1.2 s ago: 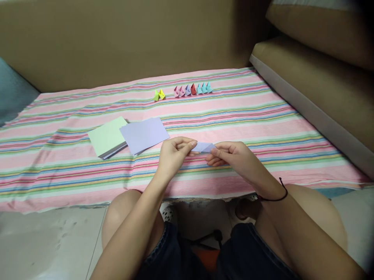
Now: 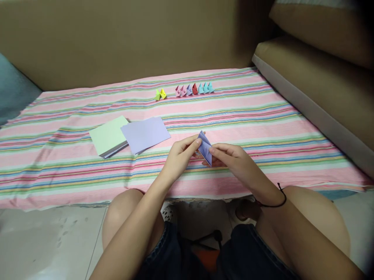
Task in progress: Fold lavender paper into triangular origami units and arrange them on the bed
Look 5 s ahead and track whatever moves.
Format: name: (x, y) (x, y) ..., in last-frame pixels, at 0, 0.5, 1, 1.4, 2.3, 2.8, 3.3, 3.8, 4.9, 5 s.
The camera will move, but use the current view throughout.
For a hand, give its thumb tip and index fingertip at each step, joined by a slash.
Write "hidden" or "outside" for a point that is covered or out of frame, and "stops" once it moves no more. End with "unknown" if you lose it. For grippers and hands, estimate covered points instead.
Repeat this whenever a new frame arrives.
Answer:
lavender folded origami unit: (205, 148) (204, 150) (203, 149) (205, 148) (206, 147) (209, 150) (213, 152) (214, 150) (215, 145) (215, 146)
left hand: (204, 140)/(211, 141) (210, 147)/(213, 141) (210, 148)/(211, 140) (202, 148)/(206, 135) (201, 149)/(204, 146) (202, 151)/(200, 148) (206, 147)/(210, 147) (208, 152)/(209, 149) (214, 154)/(219, 152) (213, 153)/(219, 153)
right hand: (209, 149)/(201, 152) (207, 152)/(203, 155) (206, 153)/(203, 153) (207, 151)/(204, 150) (214, 152)/(206, 143) (212, 151)/(215, 145) (215, 148)/(215, 146) (218, 146)/(218, 142) (215, 148)/(213, 146) (215, 148)/(212, 145)

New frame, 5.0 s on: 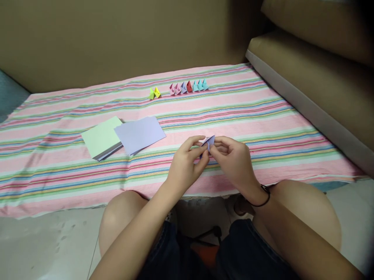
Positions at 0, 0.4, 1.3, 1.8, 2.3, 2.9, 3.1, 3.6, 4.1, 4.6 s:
lavender folded origami unit: (209, 144) (206, 144) (203, 158) (202, 158) (201, 159) (202, 146) (203, 149) (203, 145) (208, 147) (208, 148)
left hand: (208, 152)/(214, 151) (204, 150)/(208, 150) (198, 157)/(203, 156) (193, 157)/(203, 150) (192, 158)/(203, 149) (201, 149)/(198, 141) (203, 150)/(203, 152) (197, 148)/(202, 145) (201, 151)/(204, 136) (203, 150)/(205, 145)
right hand: (210, 146)/(206, 144) (208, 147)/(203, 140) (209, 155)/(203, 151) (210, 155)/(202, 150) (206, 155)/(200, 149) (208, 147)/(210, 132) (206, 150)/(209, 134) (208, 140)/(205, 138) (207, 149)/(206, 140) (209, 145)/(210, 138)

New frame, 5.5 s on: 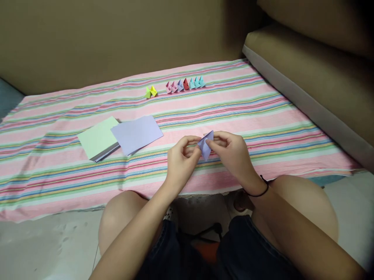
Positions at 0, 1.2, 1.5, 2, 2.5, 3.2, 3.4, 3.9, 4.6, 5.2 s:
lavender folded origami unit: (206, 145) (201, 152) (199, 152) (200, 153) (198, 152) (203, 147) (200, 145) (207, 144) (202, 146) (198, 142)
left hand: (199, 150)/(202, 141) (204, 147)/(201, 142) (202, 146)/(197, 144) (200, 149)/(200, 145) (190, 152)/(200, 146) (194, 149)/(205, 146) (194, 149)/(202, 149) (201, 142)/(204, 134) (199, 140)/(197, 142) (196, 136)/(200, 135)
right hand: (207, 141)/(204, 139) (203, 146)/(200, 141) (203, 147)/(199, 139) (205, 149)/(201, 146) (206, 150)/(200, 146) (209, 146)/(201, 138) (208, 147)/(198, 137) (206, 142)/(207, 130) (201, 148)/(201, 136) (201, 143)/(201, 139)

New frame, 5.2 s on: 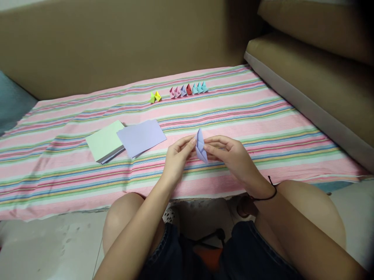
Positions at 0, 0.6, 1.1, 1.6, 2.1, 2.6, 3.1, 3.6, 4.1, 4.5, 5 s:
lavender folded origami unit: (201, 146) (197, 152) (195, 153) (200, 154) (205, 147) (206, 143) (193, 146) (199, 122) (208, 85) (203, 88) (204, 87)
left hand: (199, 140)/(202, 139) (199, 146)/(205, 142) (196, 146)/(203, 143) (200, 158)/(210, 143) (207, 155)/(201, 137) (205, 155)/(203, 143) (190, 144)/(193, 138) (180, 142)/(182, 141) (176, 137)/(181, 141) stops
right hand: (204, 147)/(204, 143) (198, 156)/(201, 146) (200, 149)/(197, 147) (205, 155)/(199, 147) (208, 151)/(206, 130) (209, 146)/(207, 129) (206, 149)/(204, 148) (209, 121)/(211, 123) (212, 81)/(214, 81) (207, 87)/(208, 88) (206, 88)/(207, 89)

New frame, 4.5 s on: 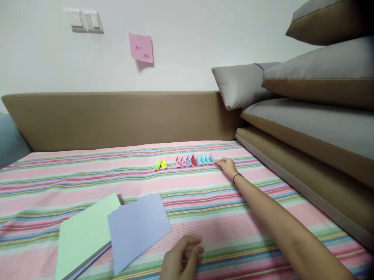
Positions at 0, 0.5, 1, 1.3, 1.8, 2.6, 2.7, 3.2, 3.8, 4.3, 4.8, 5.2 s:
left hand: (201, 243)/(201, 244) (201, 243)/(202, 244) (201, 242)/(202, 244) (200, 244)/(203, 245) (198, 249)/(202, 248) (196, 252)/(202, 248) stops
right hand: (216, 160)/(216, 159) (215, 160)/(215, 159) (216, 159)/(216, 158) (210, 161)/(211, 161) (183, 166)/(185, 165) (182, 164)/(185, 161) (182, 165)/(185, 162) (189, 165)/(192, 163) (188, 165)/(191, 163) (189, 163)/(191, 160) (191, 163)/(194, 161) (195, 164)/(197, 163)

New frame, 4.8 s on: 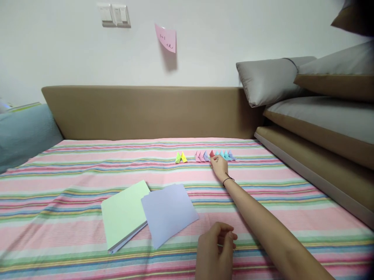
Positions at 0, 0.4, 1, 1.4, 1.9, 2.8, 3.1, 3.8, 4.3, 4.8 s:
lavender folded origami unit: (231, 156) (231, 156) (231, 156) (231, 156) (231, 156) (210, 157) stops
red folded origami unit: (212, 155) (212, 155) (215, 157) (236, 163) (240, 164) (250, 167) stops
right hand: (211, 157)/(213, 155) (214, 158)/(216, 157) (215, 157)/(217, 156) (241, 165)/(241, 168) (235, 157)/(237, 155) (212, 157)/(212, 156) (212, 157)/(212, 157) unknown

